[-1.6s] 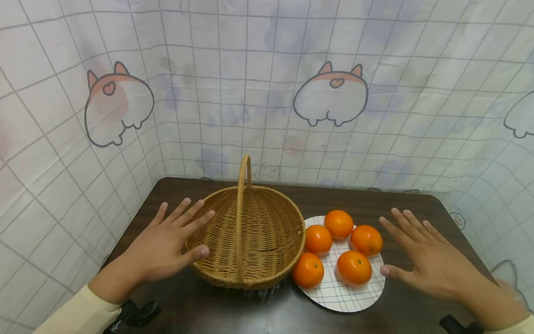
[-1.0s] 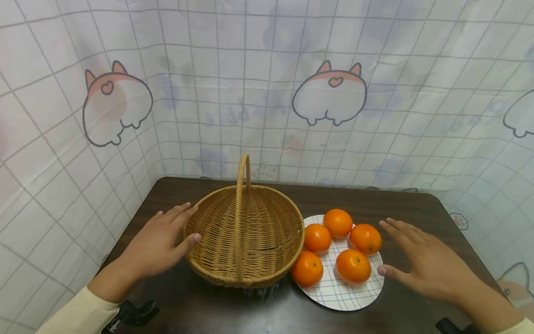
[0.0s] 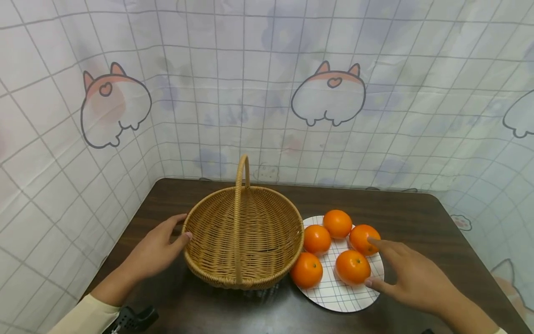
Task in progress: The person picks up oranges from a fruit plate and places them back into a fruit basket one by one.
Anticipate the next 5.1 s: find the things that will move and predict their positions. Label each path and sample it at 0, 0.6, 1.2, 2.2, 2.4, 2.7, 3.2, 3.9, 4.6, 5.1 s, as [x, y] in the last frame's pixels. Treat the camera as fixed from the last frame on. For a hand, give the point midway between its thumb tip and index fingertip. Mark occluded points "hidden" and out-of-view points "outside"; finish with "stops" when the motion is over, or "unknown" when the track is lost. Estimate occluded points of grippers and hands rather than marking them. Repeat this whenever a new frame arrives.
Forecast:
orange: [353, 268] [353, 268] [353, 268] [352, 269] [352, 270] [351, 268] [349, 258] [342, 245] [333, 236] [328, 231]
right hand: [363, 257] [358, 262] [353, 265] [350, 266] [349, 266] [349, 265] [349, 257] [342, 243] [334, 234] [328, 230]

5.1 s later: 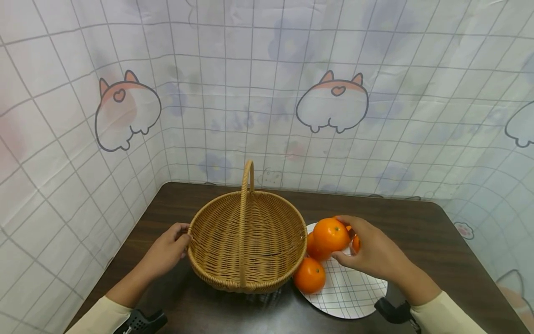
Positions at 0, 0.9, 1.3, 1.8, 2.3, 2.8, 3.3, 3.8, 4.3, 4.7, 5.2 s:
orange: [331, 236] [321, 230] [317, 229] [311, 226] [307, 229] [304, 230] [253, 246] stops
right hand: [331, 234] [323, 228] [319, 227] [311, 225] [306, 225] [304, 225] [307, 226] [315, 230] [325, 235] [334, 237] [345, 236]

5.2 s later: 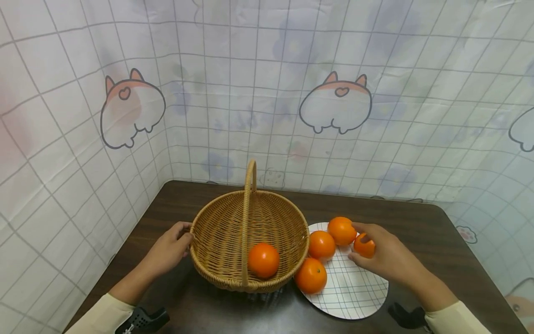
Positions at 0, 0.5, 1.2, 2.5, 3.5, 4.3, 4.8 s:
orange: [365, 246] [365, 246] [365, 246] [365, 246] [375, 248] [376, 250] [379, 249]
right hand: [346, 237] [356, 238] [366, 238] [367, 241] stops

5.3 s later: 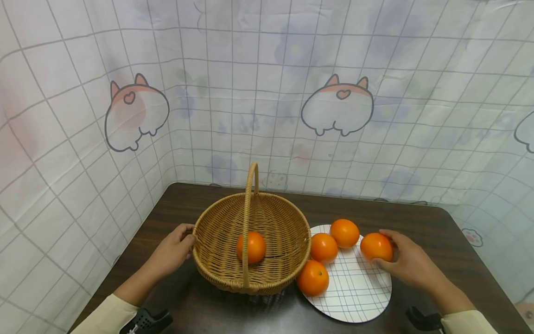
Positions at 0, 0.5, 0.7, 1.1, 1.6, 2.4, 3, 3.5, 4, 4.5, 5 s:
orange: [376, 249] [377, 246] [376, 244] [374, 242] [370, 239] [364, 235] [359, 233] [356, 231] [350, 229] [347, 227] [344, 227]
right hand: [370, 243] [370, 239] [369, 238] [367, 236] [363, 233] [358, 230] [353, 228] [350, 226] [347, 224] [342, 223] [340, 223]

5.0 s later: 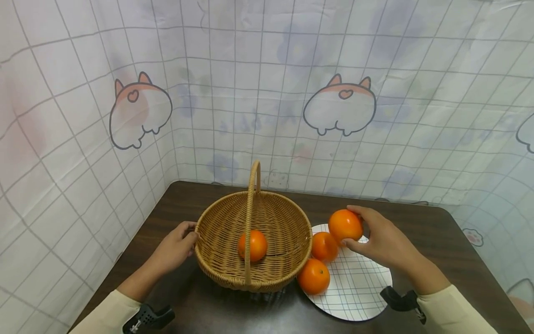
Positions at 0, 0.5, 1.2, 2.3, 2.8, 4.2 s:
orange: [345, 226] [341, 226] [336, 226] [326, 225] [322, 224] [309, 227]
right hand: [341, 222] [338, 222] [333, 222] [324, 220] [319, 219] [306, 222]

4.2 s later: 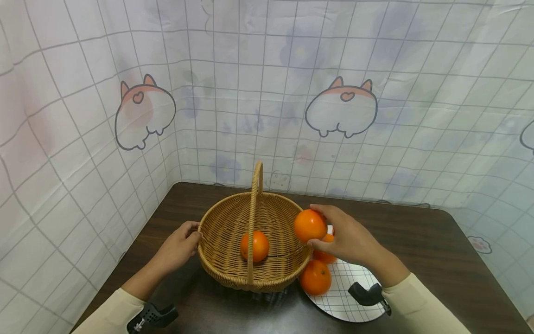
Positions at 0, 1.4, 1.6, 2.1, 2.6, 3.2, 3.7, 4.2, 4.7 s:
orange: [310, 227] [267, 259] stops
right hand: [308, 223] [321, 232] [322, 237] [322, 253] [322, 262] [317, 270] [312, 271] stops

